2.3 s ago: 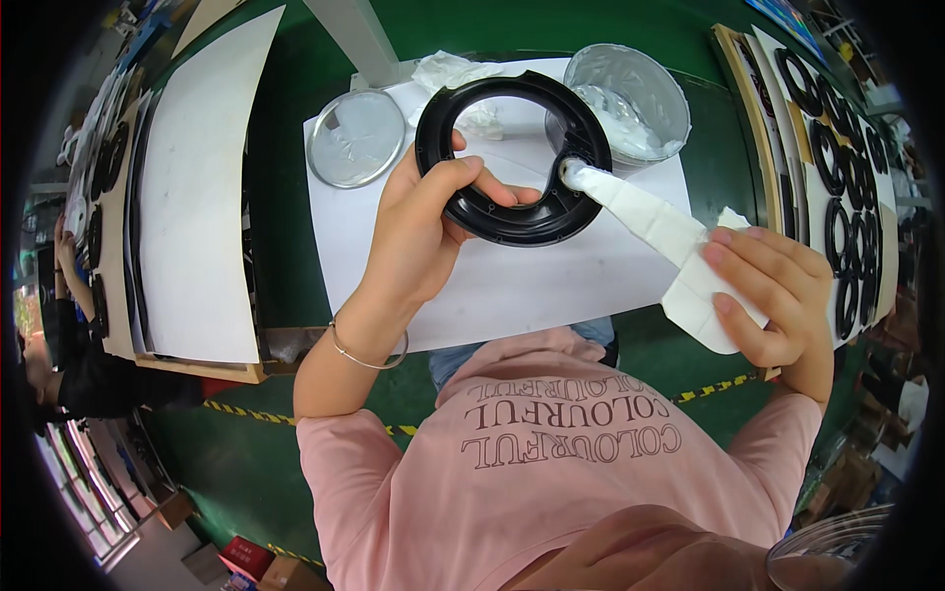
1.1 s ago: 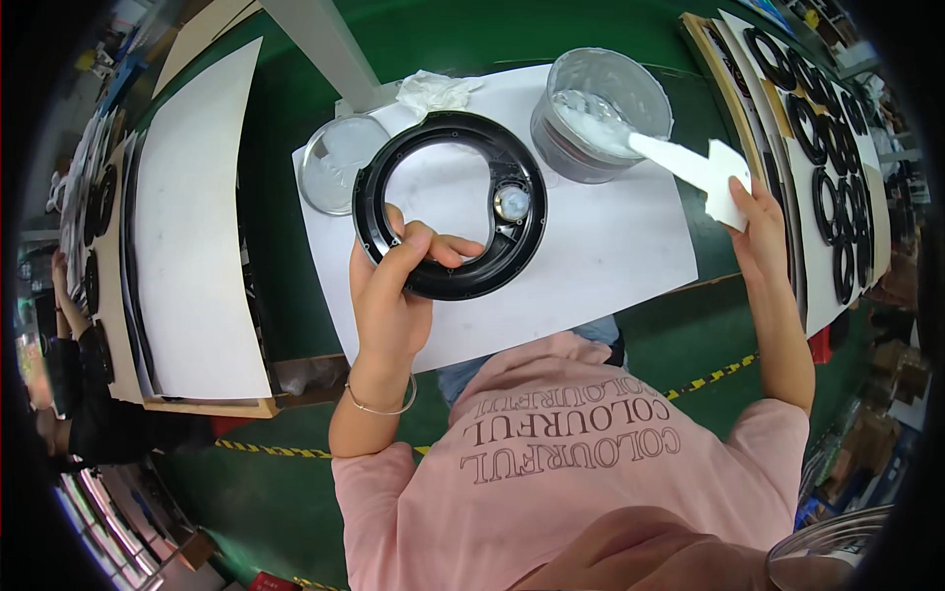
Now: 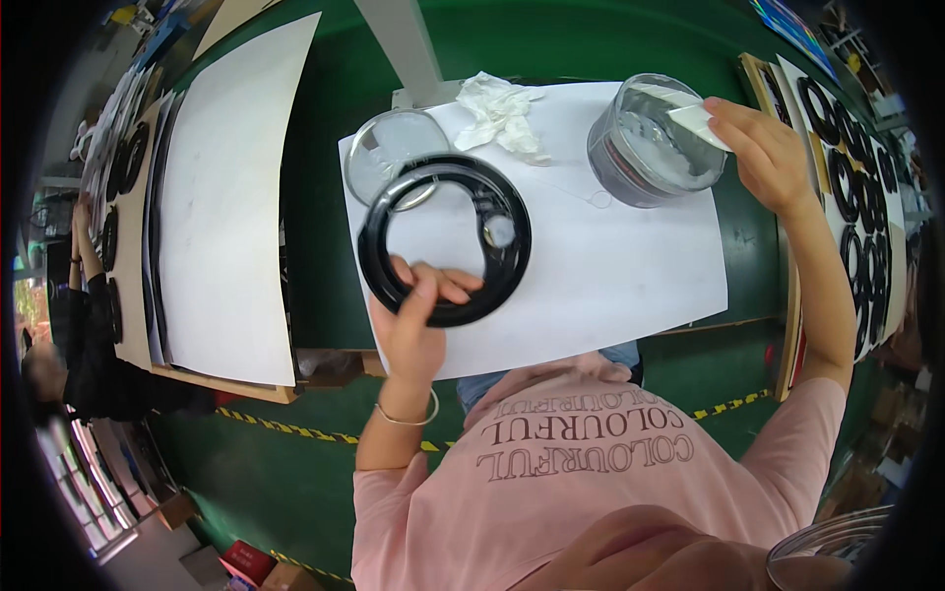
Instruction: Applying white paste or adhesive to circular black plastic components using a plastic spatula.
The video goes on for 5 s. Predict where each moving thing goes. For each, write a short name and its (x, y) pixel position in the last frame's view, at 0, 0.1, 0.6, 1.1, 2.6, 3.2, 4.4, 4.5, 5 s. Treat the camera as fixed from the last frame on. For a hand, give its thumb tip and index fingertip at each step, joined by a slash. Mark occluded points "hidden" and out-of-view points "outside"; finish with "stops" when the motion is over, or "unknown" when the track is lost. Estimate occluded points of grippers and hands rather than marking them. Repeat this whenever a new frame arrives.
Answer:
black plastic ring: (444, 239) (460, 275) (454, 259) (440, 242) (509, 183) (519, 183) (504, 178) (500, 181) (500, 190)
white plastic spatula: (688, 112) (681, 104) (721, 88) (743, 191) (712, 236) (701, 232) (703, 163) (746, 166) (785, 253)
left hand: (427, 283)/(415, 277) (453, 315)/(435, 312) (452, 295)/(437, 293) (427, 271)/(416, 264) (490, 220)/(467, 208) (503, 228)/(482, 209) (503, 223)/(478, 212) (486, 219)/(467, 207) (468, 224)/(456, 207)
right hand: (737, 133)/(718, 120) (734, 121)/(714, 107) (759, 115)/(755, 96) (748, 207)/(741, 188) (765, 280)/(779, 270) (761, 263)/(767, 255) (750, 203)/(736, 179) (780, 209)/(776, 186) (799, 295)/(805, 274)

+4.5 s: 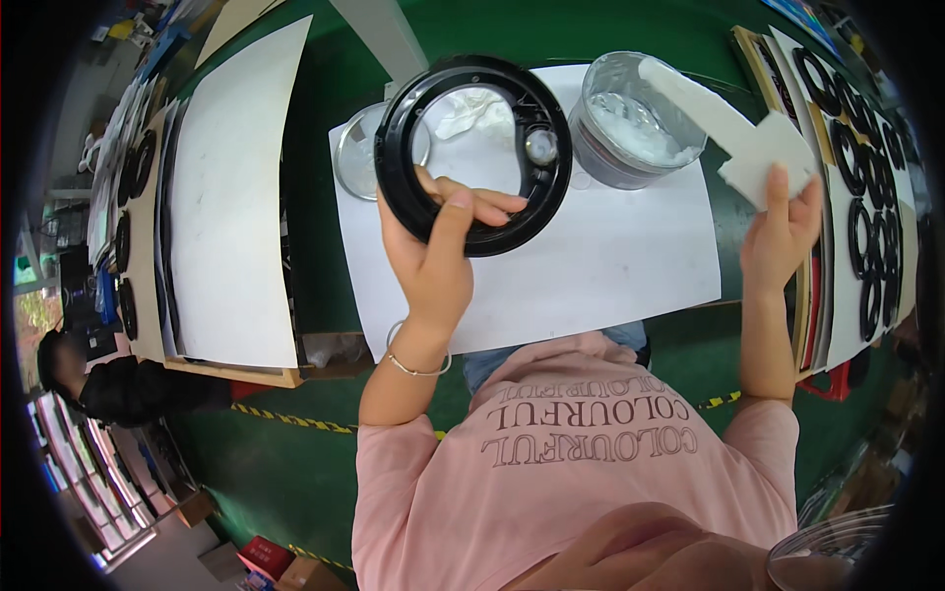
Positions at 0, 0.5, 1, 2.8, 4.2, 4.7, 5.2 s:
black plastic ring: (472, 155) (476, 166) (491, 181) (516, 175) (497, 169) (497, 165) (478, 171)
white plastic spatula: (734, 130) (783, 219) (743, 154) (689, 191) (685, 183) (651, 181) (693, 228)
left hand: (461, 193)/(443, 183) (447, 200)/(435, 185) (466, 216)/(452, 204) (521, 230)/(495, 222) (491, 216)/(464, 195) (492, 212)/(466, 191) (460, 207)/(442, 200)
right hand: (773, 171)/(768, 148) (802, 263)/(806, 241) (782, 194)/(777, 172) (749, 215)/(750, 186) (750, 205)/(742, 187) (710, 183)/(694, 157) (720, 269)/(708, 258)

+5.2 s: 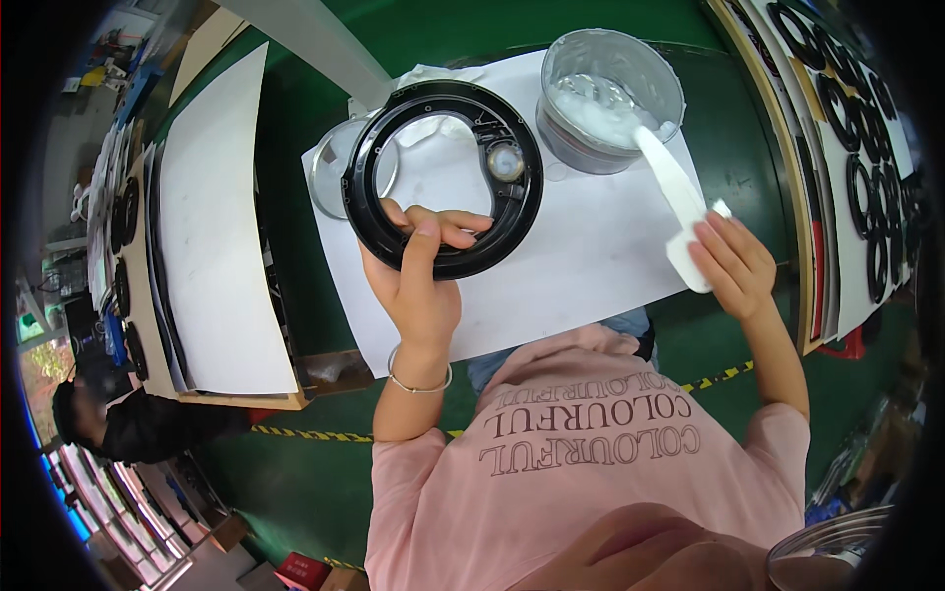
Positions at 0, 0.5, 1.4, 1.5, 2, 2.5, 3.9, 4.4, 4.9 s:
black plastic ring: (443, 179) (449, 187) (469, 184) (468, 184) (463, 181) (471, 178) stops
white plastic spatula: (684, 207) (692, 161) (672, 217) (665, 217) (657, 207) (657, 185) (667, 222) (681, 211) (643, 231)
left hand: (428, 218)/(409, 213) (430, 232)/(410, 220) (460, 226)/(436, 218) (459, 225)/(435, 217) (460, 228)/(431, 220) (474, 230)/(442, 211) (461, 220)/(436, 220) (455, 220)/(431, 215) (466, 218)/(437, 217)
right hand: (716, 248)/(702, 238) (727, 195)/(718, 176) (725, 257)/(734, 244) (713, 265)/(726, 247) (714, 245)/(715, 228) (713, 199)/(706, 162) (719, 264)/(721, 244) (749, 241)/(737, 225) (697, 287)/(697, 258)

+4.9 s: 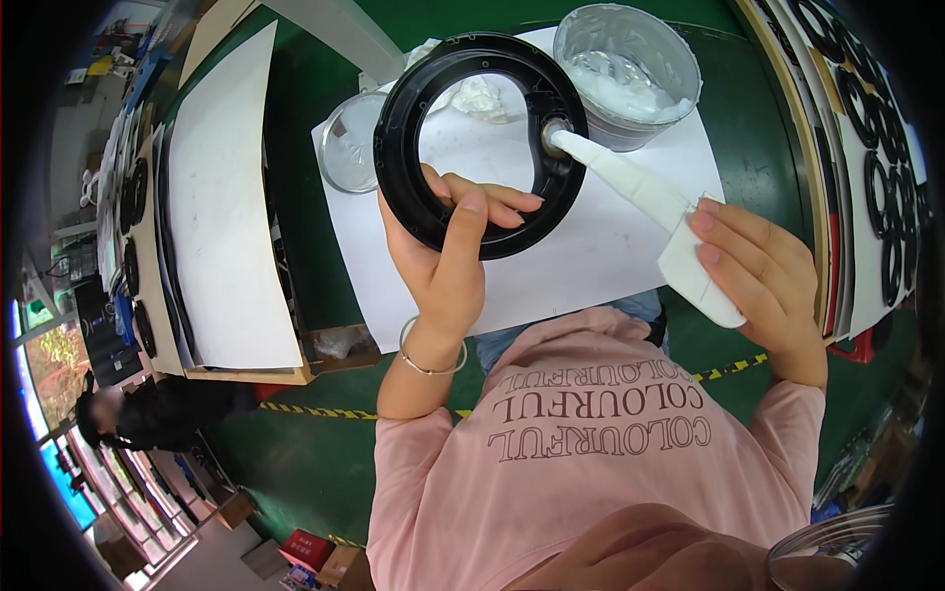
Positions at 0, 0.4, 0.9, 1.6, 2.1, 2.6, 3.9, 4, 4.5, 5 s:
black plastic ring: (480, 145) (476, 145) (474, 148) (485, 147) (487, 143) (474, 141) (877, 277) stops
white plastic spatula: (657, 208) (653, 204) (655, 201) (713, 150) (658, 198) (655, 198) (699, 28) (697, 25) (700, 27) (689, 20)
left hand: (474, 189)/(444, 187) (470, 190)/(440, 188) (468, 190)/(440, 191) (463, 183)/(442, 175) (465, 184)/(443, 171) (442, 184)/(419, 171) (856, 303)/(868, 243) (845, 292)/(870, 271) (855, 298)/(866, 285) (831, 321)/(853, 303)
right hand: (712, 269)/(712, 238) (702, 266)/(706, 242) (704, 263)/(706, 236) (766, 206)/(774, 169) (712, 259)/(716, 229) (720, 251)/(723, 231) (730, 76)/(744, 64) (727, 72)/(741, 60) (731, 71)/(741, 59) (740, 71)/(739, 58)

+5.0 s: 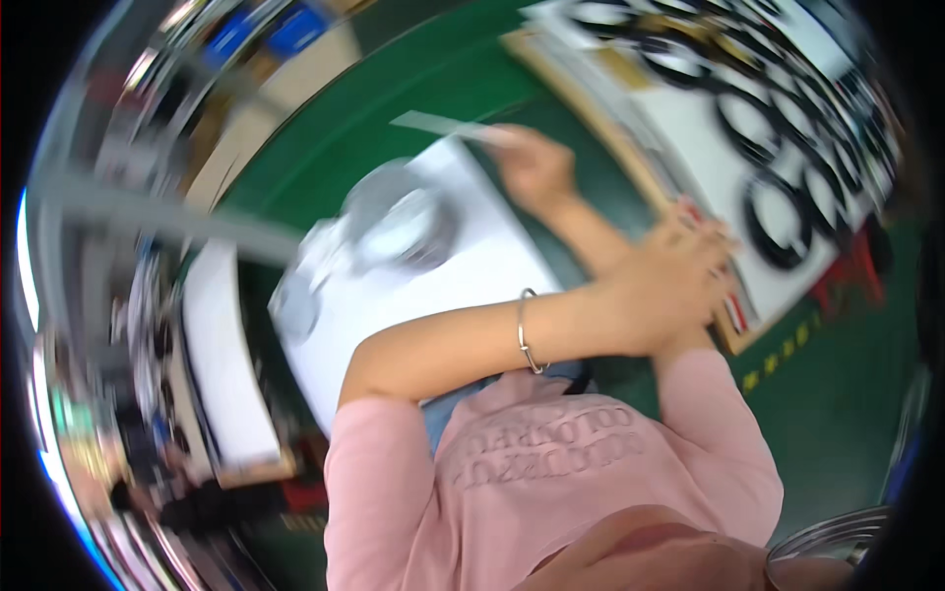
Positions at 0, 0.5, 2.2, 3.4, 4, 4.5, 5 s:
white plastic spatula: (450, 129) (347, 209) stops
large plain white cardboard sheet: (224, 355) (224, 355) (211, 399) (564, 190) (760, 12) (690, 30) (658, 21)
left hand: (703, 318)/(725, 282) (420, 370)/(416, 352) (259, 445)/(242, 433) (443, 363)/(462, 355) (688, 41)/(689, 40) (628, 44)/(633, 48) outside
right hand: (500, 144)/(493, 134) (353, 184)/(316, 181) (153, 261)/(141, 260) unknown

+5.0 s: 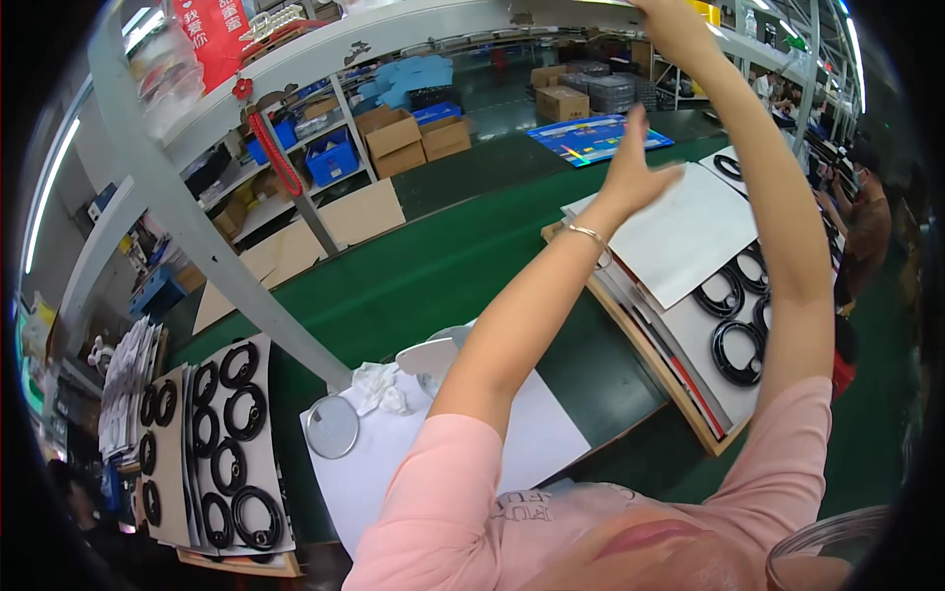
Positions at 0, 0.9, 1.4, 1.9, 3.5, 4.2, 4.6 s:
white plastic spatula: (428, 359) (428, 359) (428, 359) (428, 359) (471, 343) (504, 316) (512, 390)
sheet printed with playing cards: hidden (751, 301) (728, 305) (663, 280) (583, 388) stops
black plastic ring: (257, 519) (257, 519) (257, 519) (257, 519) (341, 515) (381, 463) (385, 453)
left hand: (680, 171)/(643, 107) (701, 312)/(700, 307) (681, 329)/(679, 343) (507, 485)/(514, 467) (338, 529)/(331, 517) (352, 475)/(360, 472) (352, 461)/(362, 468)
right hand: (640, 18)/outside (802, 290)/(831, 270) (755, 294)/(771, 284) (676, 245)/(666, 216) (478, 328)/(465, 299) (518, 299)/(523, 286) (550, 400)/(536, 396)

